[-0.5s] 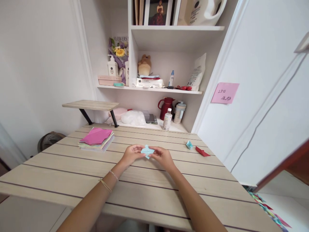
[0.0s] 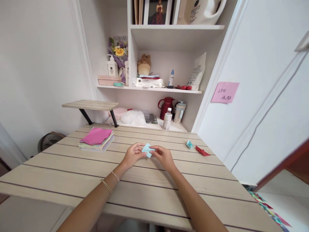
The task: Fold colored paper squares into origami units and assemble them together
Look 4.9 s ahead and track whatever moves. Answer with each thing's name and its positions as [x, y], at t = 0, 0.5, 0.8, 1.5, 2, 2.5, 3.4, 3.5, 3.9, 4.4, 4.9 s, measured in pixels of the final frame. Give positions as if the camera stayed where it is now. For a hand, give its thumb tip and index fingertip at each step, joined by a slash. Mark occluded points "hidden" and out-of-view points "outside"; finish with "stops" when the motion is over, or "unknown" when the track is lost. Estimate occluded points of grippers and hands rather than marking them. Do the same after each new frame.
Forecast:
light blue origami unit: [147, 150] [147, 151] [147, 152] [148, 154] [149, 155] [147, 157] [146, 158] [146, 158] [145, 159] [146, 157] [145, 156]
left hand: [146, 154]/[144, 147] [147, 156]/[146, 148] [146, 154]/[146, 152] [147, 158]/[146, 152] [147, 156]/[147, 156] [148, 159]/[147, 159] [146, 154]/[147, 157] [147, 155]/[147, 158] [147, 155]/[147, 159] [146, 154]/[147, 155] [145, 152]/[145, 154]
right hand: [151, 153]/[150, 148] [150, 156]/[150, 149] [151, 154]/[149, 151] [151, 156]/[149, 153] [154, 154]/[149, 152] [150, 157]/[148, 155] stops

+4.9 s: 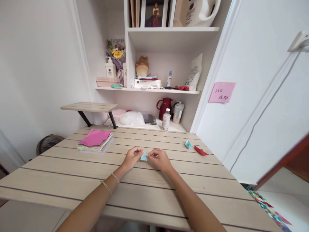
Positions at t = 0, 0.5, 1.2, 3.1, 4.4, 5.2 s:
light blue origami unit: [144, 157] [143, 159] [146, 158] [194, 143] [197, 151] [197, 151]
left hand: [144, 153]/[144, 155] [145, 153]/[145, 155] [145, 163]/[147, 156] [126, 143]/[125, 136] [101, 144]/[98, 148] [104, 137]/[99, 136]
right hand: [148, 157]/[148, 158] [147, 160]/[146, 161] [150, 160]/[149, 161] [200, 149]/[198, 149] [176, 145]/[175, 144] [171, 146]/[171, 140]

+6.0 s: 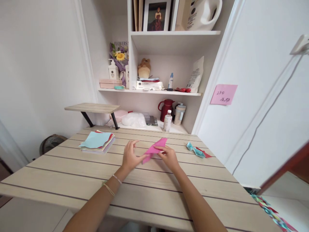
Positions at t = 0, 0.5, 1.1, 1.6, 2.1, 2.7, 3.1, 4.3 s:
pink paper square: [155, 149] [150, 150] [149, 145] [147, 141] [150, 144] [153, 146] [155, 148] [152, 145]
left hand: [146, 155]/[139, 142] [145, 155]/[144, 144] [143, 151]/[143, 151] [145, 147]/[144, 145] [148, 151]/[149, 146] [151, 152]/[149, 148] [152, 151]/[151, 149] [152, 154]/[149, 144]
right hand: [159, 153]/[155, 147] [158, 154]/[155, 147] [157, 151]/[156, 152] [158, 149]/[154, 142] [157, 153]/[155, 145] [156, 152]/[156, 144] [160, 148]/[159, 142] [158, 150]/[157, 152]

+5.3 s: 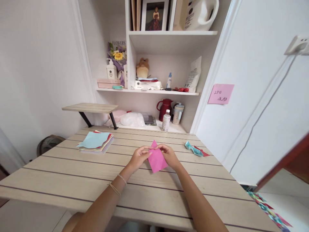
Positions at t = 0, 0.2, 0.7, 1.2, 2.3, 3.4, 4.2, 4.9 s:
pink paper square: [156, 159] [152, 152] [153, 147] [150, 148] [153, 158] [155, 165] [155, 164] [150, 152]
left hand: [152, 153]/[153, 149] [148, 150]/[148, 146] [152, 154]/[150, 148] [147, 149]/[148, 147] [146, 148]/[153, 155] [150, 154]/[153, 166] [150, 156]/[153, 163] [146, 148]/[146, 146]
right hand: [158, 152]/[155, 150] [155, 158]/[152, 150] [158, 149]/[158, 142] [156, 150]/[154, 153] [157, 155]/[152, 154] [157, 161]/[158, 164] [160, 162]/[151, 162] [156, 155]/[153, 151]

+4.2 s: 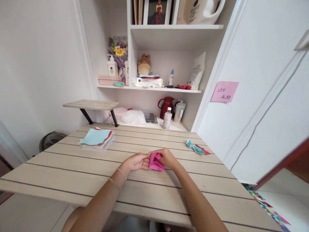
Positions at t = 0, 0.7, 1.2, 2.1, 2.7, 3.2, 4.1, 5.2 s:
pink paper square: [156, 162] [151, 149] [154, 148] [152, 149] [152, 151] [156, 158] [152, 152] [151, 154]
left hand: [151, 154]/[154, 160] [147, 145]/[147, 143] [152, 152]/[152, 147] [150, 149]/[149, 150] [153, 155]/[152, 158] [154, 162]/[151, 165] [151, 150]/[149, 149] [152, 153]/[152, 151]
right hand: [161, 159]/[151, 160] [157, 152]/[154, 149] [159, 147]/[157, 148] [156, 150]/[154, 150] [157, 150]/[157, 155] [158, 157]/[153, 153] [155, 154]/[150, 151] [153, 154]/[149, 151]

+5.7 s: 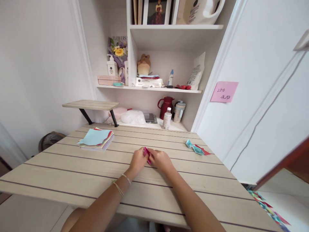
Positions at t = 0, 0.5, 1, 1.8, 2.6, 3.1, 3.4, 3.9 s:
pink paper square: [147, 154] [151, 152] [152, 150] [152, 147] [153, 150] [152, 150] [152, 151] [151, 154]
left hand: [148, 154]/[148, 154] [150, 151]/[152, 146] [149, 149]/[152, 146] [151, 152]/[151, 145] [151, 150]/[152, 151] [150, 149]/[153, 150] [149, 146]/[150, 147] [152, 154]/[153, 155]
right hand: [150, 156]/[147, 151] [156, 149]/[152, 147] [158, 151]/[155, 149] [154, 152]/[153, 145] [156, 149]/[153, 148] [156, 151]/[153, 147] [156, 151]/[155, 149] [154, 152]/[152, 148]

